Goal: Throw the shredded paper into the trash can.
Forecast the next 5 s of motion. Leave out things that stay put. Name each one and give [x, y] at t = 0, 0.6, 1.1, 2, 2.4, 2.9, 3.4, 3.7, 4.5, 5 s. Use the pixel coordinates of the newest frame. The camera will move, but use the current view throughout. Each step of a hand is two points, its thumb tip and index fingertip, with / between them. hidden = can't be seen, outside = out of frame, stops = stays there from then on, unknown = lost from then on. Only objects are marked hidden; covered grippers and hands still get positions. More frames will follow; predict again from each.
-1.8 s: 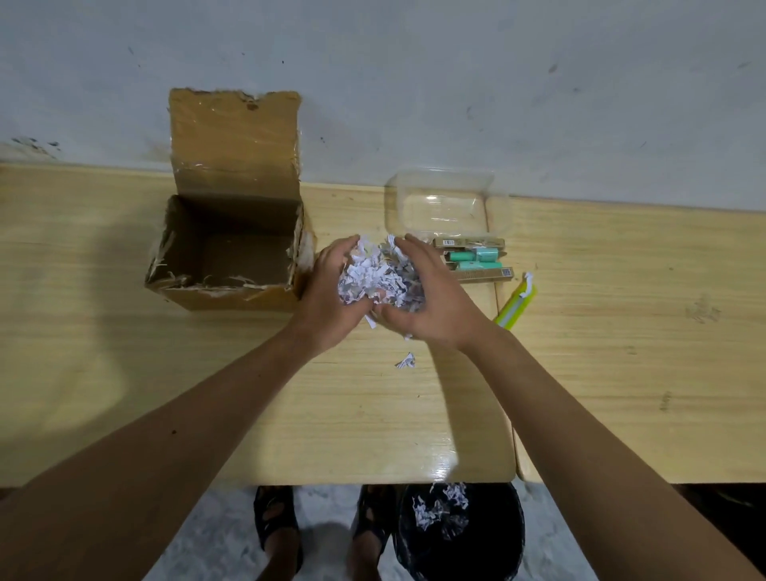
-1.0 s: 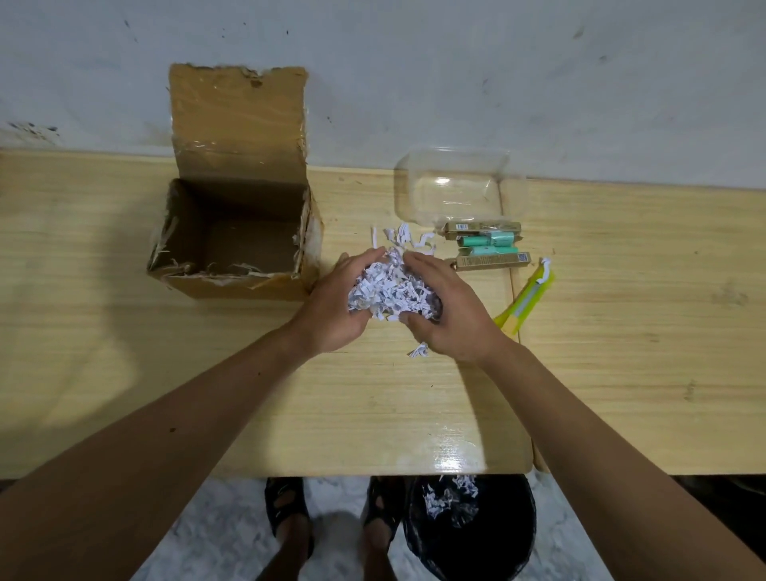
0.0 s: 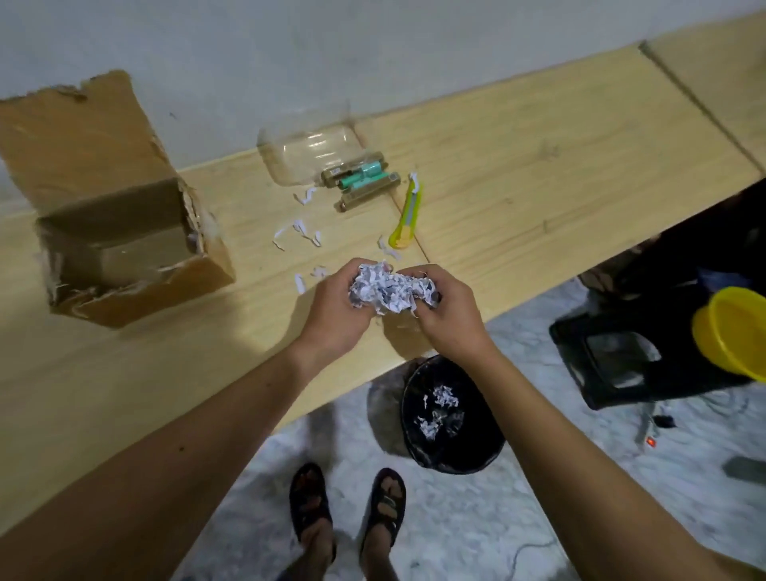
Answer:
clump of white shredded paper: [390, 289] [478, 374] [452, 401] [436, 411] stops
small bunch of white paper scraps: [304, 244] [304, 244] [304, 244] [304, 244] [304, 244] [304, 244] [299, 251] [305, 263] [303, 276] [310, 283]
left hand: [378, 304]/[384, 273] [503, 403]/[516, 372] [520, 428]/[519, 376] [302, 325]/[284, 295] [289, 313]/[261, 279] stops
right hand: [413, 297]/[404, 276] [534, 411]/[537, 381] [533, 422]/[536, 395] [403, 326]/[403, 291] [382, 308]/[379, 305] [335, 299]/[344, 257] [305, 259]/[299, 243] [289, 236]/[292, 200] [314, 273]/[297, 269] [314, 307]/[287, 275]

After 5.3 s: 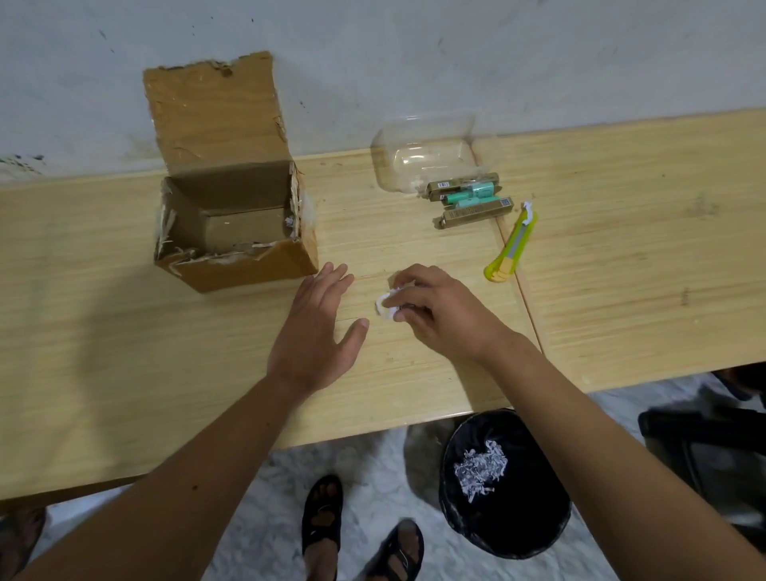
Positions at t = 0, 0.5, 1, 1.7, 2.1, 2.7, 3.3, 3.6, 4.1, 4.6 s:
small bunch of white paper scraps: [389, 304] [439, 332] [593, 444] [556, 495] hidden hidden hidden hidden hidden hidden
single white paper strip: [527, 212] [527, 212] [527, 212] [527, 212] [527, 212] [524, 208] [571, 246] [595, 385] [561, 487] hidden
left hand: [362, 320]/[349, 277] [362, 321]/[348, 279] [455, 326]/[450, 285] [468, 332]/[461, 294] [450, 310]/[437, 266] [439, 303]/[429, 259] [444, 306]/[436, 260] [437, 309]/[431, 263] [436, 310]/[429, 264] [413, 323]/[408, 285]
right hand: [401, 313]/[388, 306] [455, 342]/[447, 340] [605, 456]/[612, 452] [592, 500]/[593, 487] [587, 334]/[590, 320] [520, 216]/[524, 216] [572, 260]/[574, 248] [588, 398]/[589, 393] [574, 504]/[578, 487] [555, 414]/[550, 400]

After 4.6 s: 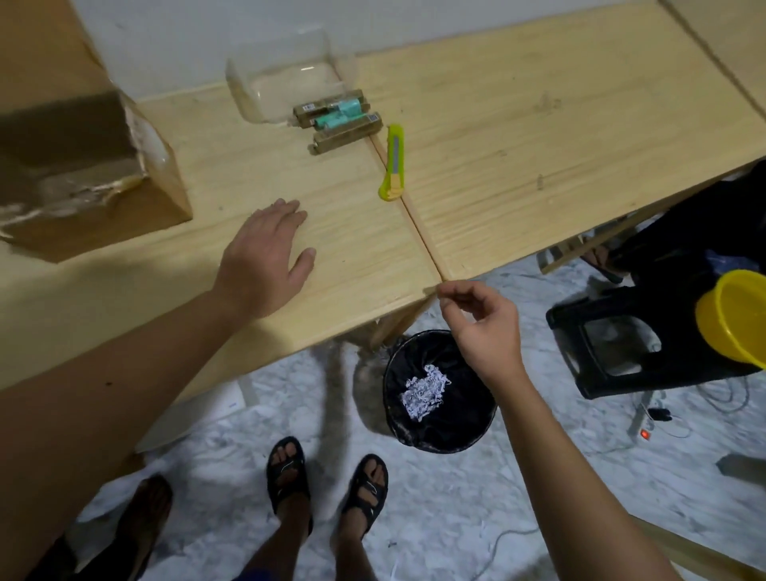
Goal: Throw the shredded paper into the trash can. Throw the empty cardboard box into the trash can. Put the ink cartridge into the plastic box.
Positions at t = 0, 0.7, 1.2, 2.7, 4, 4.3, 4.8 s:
brown cardboard box: [81, 170] [81, 167] [121, 171] [559, 322] [421, 375] stops
left hand: [306, 250]/[296, 216] outside outside [554, 279]/[535, 238] [303, 203]/[280, 166] [243, 195]/[211, 162] [242, 198]/[213, 154]
right hand: [446, 302]/[440, 292] [90, 136]/[123, 86] [115, 75]/[104, 65] [650, 324]/[671, 314] [392, 209]/[417, 171] [323, 162]/[339, 119] [346, 137]/[339, 100]

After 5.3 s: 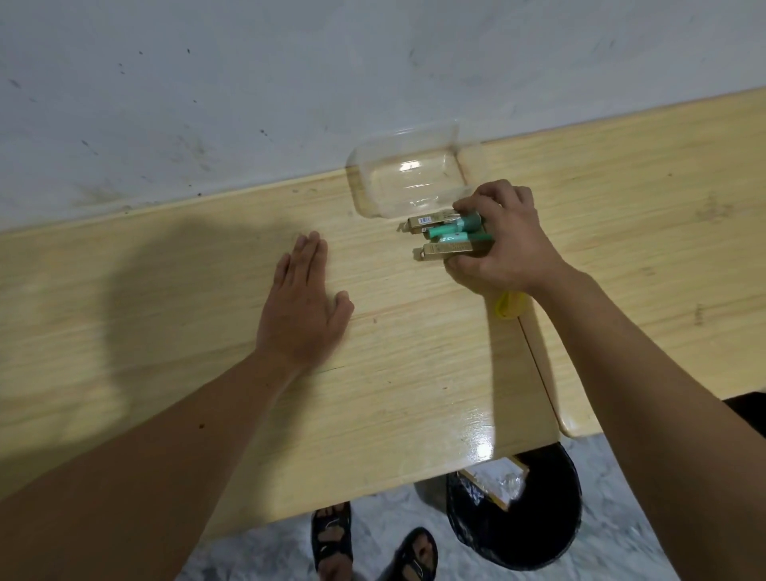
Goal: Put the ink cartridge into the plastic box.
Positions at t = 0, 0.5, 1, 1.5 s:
bunch of teal and brown ink cartridges: [455, 232] [443, 245] [414, 160] [400, 183]
right hand: [452, 262]/[458, 207] [434, 282]/[445, 231] [414, 188]/[417, 142] [407, 190]/[405, 151]

